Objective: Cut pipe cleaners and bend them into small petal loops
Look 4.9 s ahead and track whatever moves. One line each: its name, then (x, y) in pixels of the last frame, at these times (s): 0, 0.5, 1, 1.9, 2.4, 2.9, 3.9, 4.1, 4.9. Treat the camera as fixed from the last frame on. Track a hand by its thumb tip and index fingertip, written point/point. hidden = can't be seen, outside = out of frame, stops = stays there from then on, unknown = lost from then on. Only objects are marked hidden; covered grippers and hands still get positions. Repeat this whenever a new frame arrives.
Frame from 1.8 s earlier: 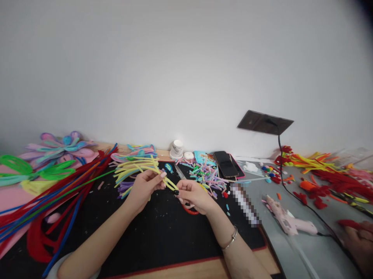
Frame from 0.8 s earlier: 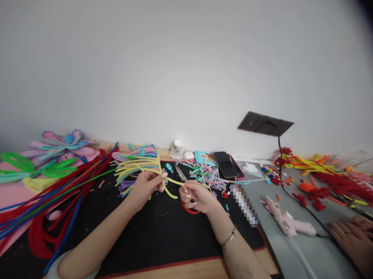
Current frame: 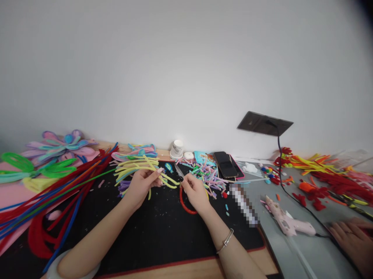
left hand: (164, 170)/(161, 175) (163, 170)/(162, 172) (168, 175)/(165, 179) (172, 180)/(169, 185) (164, 169)/(164, 174) (158, 167)/(159, 172) (154, 165)/(153, 168) (154, 164)/(153, 168) (170, 175)/(170, 183)
right hand: (183, 180)/(184, 188) (178, 185)/(178, 190) (179, 185)/(178, 182) (174, 189)/(173, 200) (173, 192)/(174, 201) (175, 191)/(171, 199) (178, 184)/(175, 191) (179, 181)/(178, 193) (172, 188)/(172, 191)

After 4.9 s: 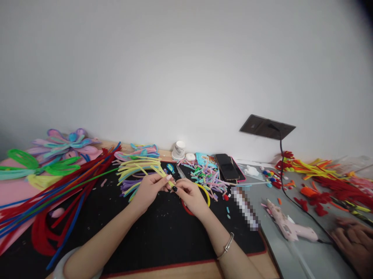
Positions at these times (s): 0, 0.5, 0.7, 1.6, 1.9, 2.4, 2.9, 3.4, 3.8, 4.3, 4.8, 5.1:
yellow pipe cleaner petal piece: (171, 184) (171, 183) (171, 182) (172, 186) (177, 192) (177, 194) (177, 197) (177, 199) (178, 199) (177, 200) (180, 189) (181, 186)
left hand: (172, 176)/(172, 183) (171, 179)/(168, 189) (172, 178)/(170, 186) (169, 174)/(167, 184) (175, 181)/(169, 194) (177, 198)/(173, 207) (172, 207)/(173, 214) (175, 210)/(176, 216) (180, 202)/(181, 206) (176, 208)/(177, 211) (178, 185)/(178, 190) (179, 191)/(179, 192)
right hand: (174, 189)/(174, 192) (176, 189)/(175, 199) (176, 189)/(175, 198) (178, 189)/(176, 178) (174, 193)/(171, 194) (181, 185)/(184, 189) (179, 185)/(182, 189) (178, 188)/(183, 190) (179, 189)/(185, 189) (178, 189)/(185, 189) (186, 180)/(187, 179) (187, 179)/(189, 179)

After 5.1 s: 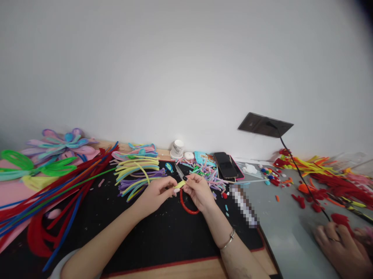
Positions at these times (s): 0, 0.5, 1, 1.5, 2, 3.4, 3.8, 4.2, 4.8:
yellow pipe cleaner petal piece: (180, 185) (179, 185) (179, 186) (174, 184) (172, 185) (171, 182) (171, 184) (172, 182) (174, 186)
left hand: (178, 190)/(178, 191) (175, 186)/(172, 195) (176, 186)/(172, 196) (178, 188)/(182, 181) (170, 177)/(172, 186) (174, 178)/(172, 184) (174, 179)/(170, 185) (172, 176)/(168, 184) (173, 180)/(168, 187)
right hand: (185, 178)/(187, 178) (185, 179)/(187, 179) (184, 181)/(187, 180) (181, 186)/(186, 185) (179, 180)/(177, 187) (176, 186)/(175, 193) (175, 189)/(173, 196) (176, 186)/(180, 198) (180, 182)/(185, 194)

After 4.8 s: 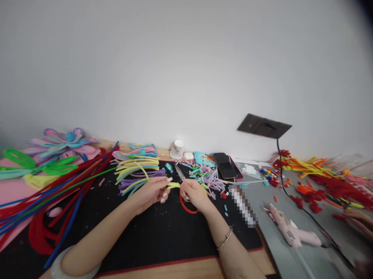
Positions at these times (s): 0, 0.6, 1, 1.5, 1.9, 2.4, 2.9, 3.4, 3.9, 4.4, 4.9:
yellow pipe cleaner petal piece: (174, 185) (175, 181) (171, 178) (160, 170) (163, 171) (164, 174) (168, 175) (171, 180) (169, 175) (169, 177) (172, 181)
pale yellow pipe cleaner strip: (143, 170) (143, 170) (143, 170) (143, 170) (144, 160) (178, 171) (176, 175) (176, 179) (174, 178) (178, 180) (179, 182)
left hand: (173, 179)/(168, 186) (171, 176)/(170, 180) (175, 180)/(179, 187) (164, 170)/(164, 182) (166, 171)/(165, 183) (164, 168)/(170, 179) (167, 172)/(174, 169) (172, 176)/(177, 170) (169, 173)/(175, 173) (170, 176)/(174, 181) (173, 179)/(175, 188)
right hand: (180, 182)/(185, 193) (182, 180)/(187, 192) (174, 186)/(183, 197) (162, 167)/(160, 170) (151, 166)/(152, 168) (188, 175)/(187, 174) (185, 181)/(185, 183) (182, 182)/(182, 184) (179, 184)/(177, 183) (184, 180)/(181, 176) (184, 180)/(185, 183)

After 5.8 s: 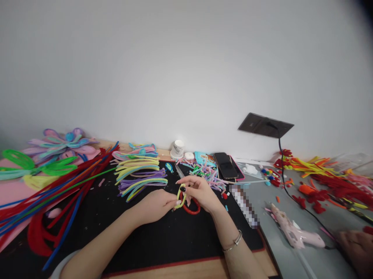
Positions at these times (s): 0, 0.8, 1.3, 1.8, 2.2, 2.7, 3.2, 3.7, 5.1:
yellow pipe cleaner petal piece: (177, 205) (175, 186) (176, 185) (176, 189) hidden hidden hidden hidden hidden
pale yellow pipe cleaner strip: (181, 198) (184, 181) (185, 181) (184, 184) (183, 182) (184, 182) (184, 181) (181, 179) (185, 182)
left hand: (178, 201)/(171, 212) (174, 185)/(172, 193) (173, 185)/(172, 193) (176, 191)/(178, 194) (179, 187)/(179, 193) (177, 184)/(173, 196) (175, 183)/(175, 193) (173, 180)/(171, 191) (177, 184)/(175, 195)
right hand: (183, 188)/(178, 184) (194, 173)/(196, 178) (195, 172)/(197, 178) (193, 174)/(195, 178) (193, 174)/(195, 179) (193, 174)/(195, 179) (194, 174)/(196, 179) (191, 177)/(194, 178) (182, 186)/(179, 183)

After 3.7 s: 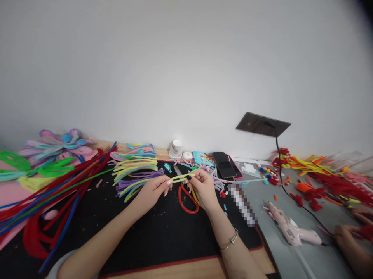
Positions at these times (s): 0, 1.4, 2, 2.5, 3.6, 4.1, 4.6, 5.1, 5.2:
pale yellow pipe cleaner strip: (179, 179) (183, 182) (178, 176) (182, 179) (173, 178) (176, 183) (180, 190) (179, 180) (180, 180)
left hand: (171, 180)/(169, 191) (175, 184)/(173, 195) (175, 189)/(174, 198) (175, 187)/(173, 197) (168, 181)/(167, 188) (172, 182)/(171, 192) (174, 186)/(171, 197) (176, 189)/(175, 199) (176, 191)/(173, 201)
right hand: (188, 176)/(192, 178) (180, 186)/(177, 183) (180, 182)/(181, 187) (178, 184)/(178, 191) (180, 183)/(179, 192) (182, 185)/(181, 177) (176, 188)/(177, 189) (179, 188)/(180, 197) (180, 188)/(182, 196)

